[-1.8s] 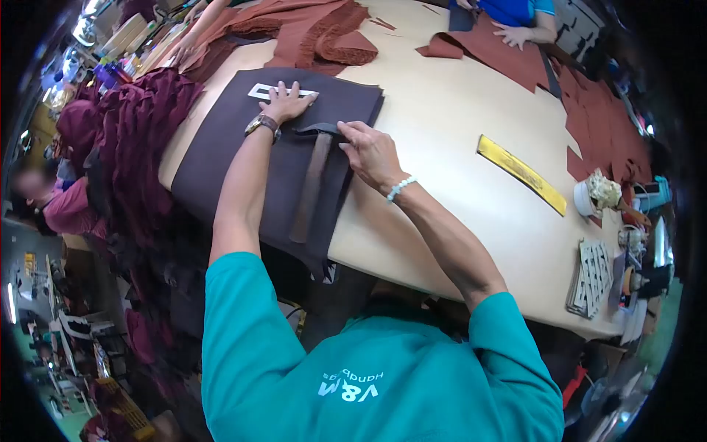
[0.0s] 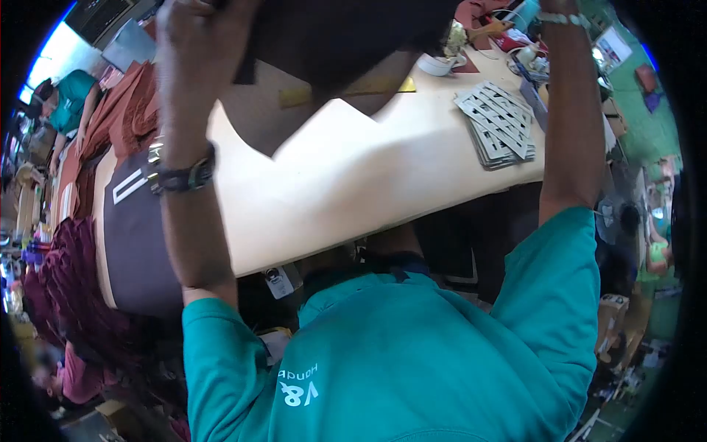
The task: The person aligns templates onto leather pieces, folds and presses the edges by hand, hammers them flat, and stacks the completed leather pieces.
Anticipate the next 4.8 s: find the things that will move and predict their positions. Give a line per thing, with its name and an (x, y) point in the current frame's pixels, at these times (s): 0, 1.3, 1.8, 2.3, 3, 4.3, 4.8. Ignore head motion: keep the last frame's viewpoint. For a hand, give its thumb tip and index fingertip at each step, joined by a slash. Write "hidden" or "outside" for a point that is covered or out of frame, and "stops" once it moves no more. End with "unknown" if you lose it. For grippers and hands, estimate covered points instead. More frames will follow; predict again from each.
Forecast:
yellow strip template: (351, 88) (351, 88) (351, 88) (351, 88) (351, 88) (341, 87) (338, 165)
dark leather sheet: hidden (338, 228) (363, 274) (344, 190) (344, 194) (345, 182) (349, 191)

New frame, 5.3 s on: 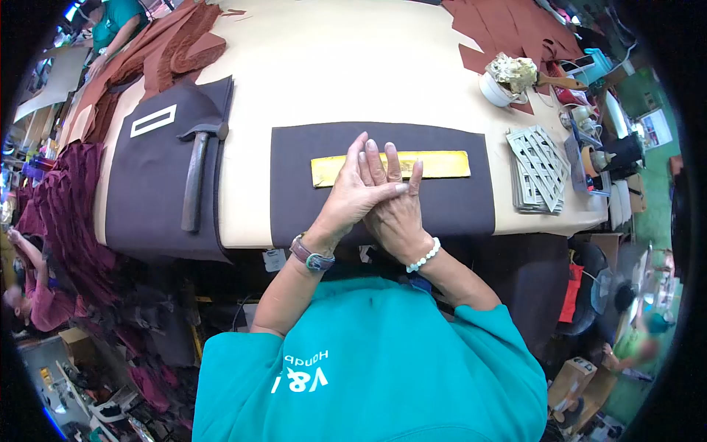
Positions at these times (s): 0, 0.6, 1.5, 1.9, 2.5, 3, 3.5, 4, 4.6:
yellow strip template: (391, 166) (389, 164) (384, 137) (382, 136) (382, 135) (387, 135) (388, 137) (386, 135) (381, 134)
left hand: (405, 190)/(367, 137) (337, 200)/(321, 171) (332, 172)/(317, 147) stops
right hand: (363, 194)/(360, 154) (444, 182)/(462, 165) (438, 166)/(455, 149) stops

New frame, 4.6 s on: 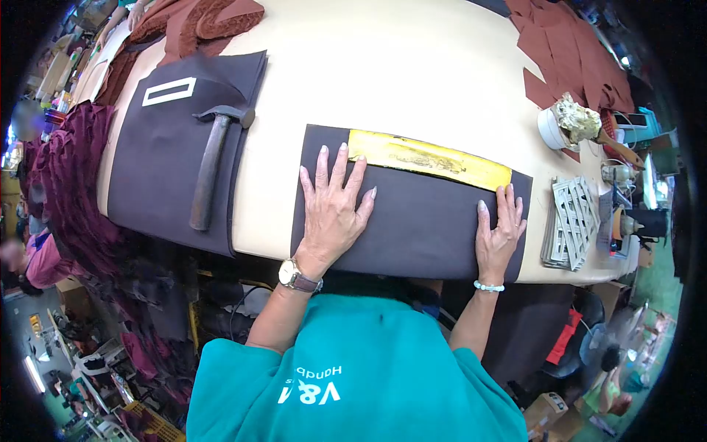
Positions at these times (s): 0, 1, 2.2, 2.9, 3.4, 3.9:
yellow strip template: (432, 159) (436, 162) (451, 165) (450, 165) (452, 165) (441, 161)
white rectangular slotted frame: hidden hidden (593, 217) (589, 233) (544, 166) (431, 195)
left hand: (370, 194)/(361, 158) (368, 192)/(364, 158) (400, 188)/(404, 156) (401, 188)/(404, 156) (391, 160)/(397, 150) (380, 149)/(381, 138)
right hand: (481, 205)/(501, 189) (483, 207)/(502, 192) (568, 215)/(571, 209) (597, 191)/(592, 194) (563, 211)/(572, 191) (485, 203)/(491, 178)

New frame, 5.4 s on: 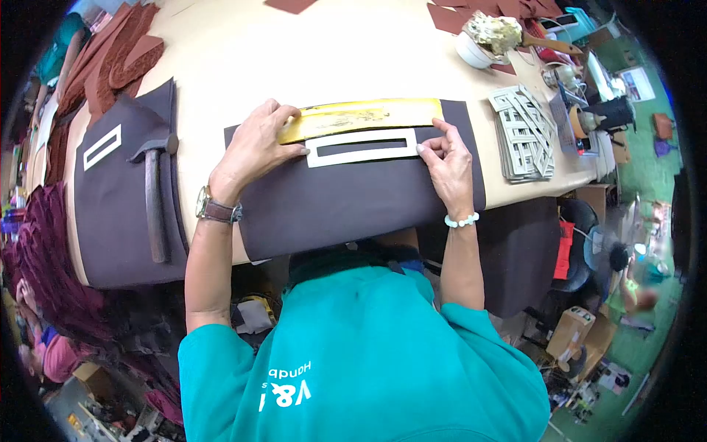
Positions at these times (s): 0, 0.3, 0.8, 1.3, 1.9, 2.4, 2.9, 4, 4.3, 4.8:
yellow strip template: (360, 116) (360, 115) (363, 115) (357, 115) (357, 115) (357, 115) (358, 112) (406, 44) stops
dark leather sheet: (356, 186) (356, 186) (356, 186) (356, 186) (356, 186) (356, 186) (356, 186) (112, 324) (122, 268) (133, 225)
white rectangular slotted frame: (361, 147) (362, 147) (361, 147) (361, 144) (362, 145) (362, 144) (354, 147) (52, 296) (63, 216) (99, 145)
left hand: (303, 148)/(294, 118) (303, 149)/(295, 116) (301, 149)/(297, 118) (302, 166)/(315, 159) (290, 179)/(314, 156) (288, 181)/(315, 155) (267, 199)/(267, 175) (82, 386)/(58, 377) (49, 274)/(37, 258) (87, 169)/(73, 170)
right hand: (423, 146)/(434, 124) (420, 145)/(432, 125) (418, 144)/(431, 126) (406, 146)/(409, 142) (333, 173)/(360, 130) (335, 180)/(341, 144) (396, 129)/(397, 101) (240, 109)/(212, 60) (136, 178)/(117, 152) (145, 136)/(146, 108)

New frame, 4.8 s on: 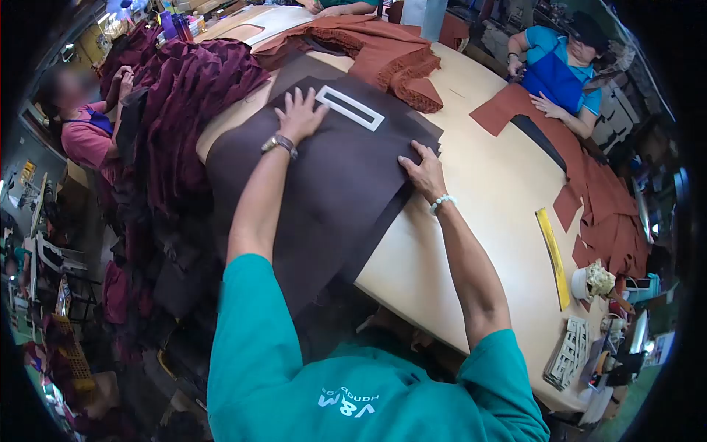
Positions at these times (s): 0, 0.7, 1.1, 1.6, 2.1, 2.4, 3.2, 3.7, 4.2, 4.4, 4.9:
hammer: hidden hidden (404, 211) (382, 224) (384, 177) stops
dark leather sheet: (315, 188) (324, 184) (322, 188) (318, 182) (337, 170) stops
dark leather sheet: hidden hidden hidden hidden hidden hidden outside (602, 338) (595, 248) (534, 288) (481, 327)
left hand: (325, 107)/(307, 88) (369, 115)/(343, 93) (380, 127)/(357, 103) (380, 126)/(358, 104) (379, 126)/(360, 104) (360, 124)/(357, 109) (447, 161)/(453, 126) (547, 366)/(573, 324) (559, 249)/(558, 240) (495, 356)/(480, 333) (477, 359)/(498, 330)
right hand: (401, 158)/(414, 141) (401, 164)/(422, 142) (433, 200)/(454, 169) (417, 197)/(436, 156) (412, 181)/(433, 154) (456, 258)/(480, 234) outside (646, 315)/(650, 301) (623, 282)/(630, 266) (562, 332)/(571, 318) (494, 398)/(516, 391)

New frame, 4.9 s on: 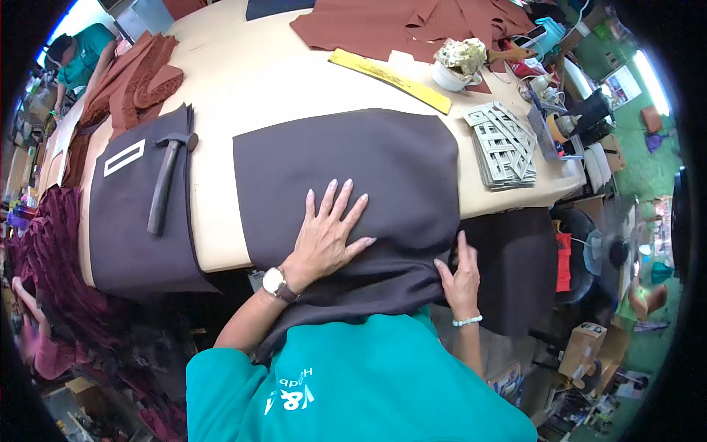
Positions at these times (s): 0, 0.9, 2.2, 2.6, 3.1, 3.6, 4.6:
yellow strip template: (391, 78) (379, 71) (329, 152) (327, 154) (330, 137) (327, 137) (321, 135)
dark leather sheet: (351, 204) (335, 191) (341, 197) stops
left hand: (369, 239)/(363, 194) (350, 258)/(360, 211) (303, 204)/(276, 169) (285, 204)/(259, 176) (289, 190)/(268, 168) stops
right hand: (444, 256)/(463, 230) (385, 80)/(391, 63) (418, 165)/(431, 140) (409, 164)/(415, 145) (396, 165)/(408, 141) stops

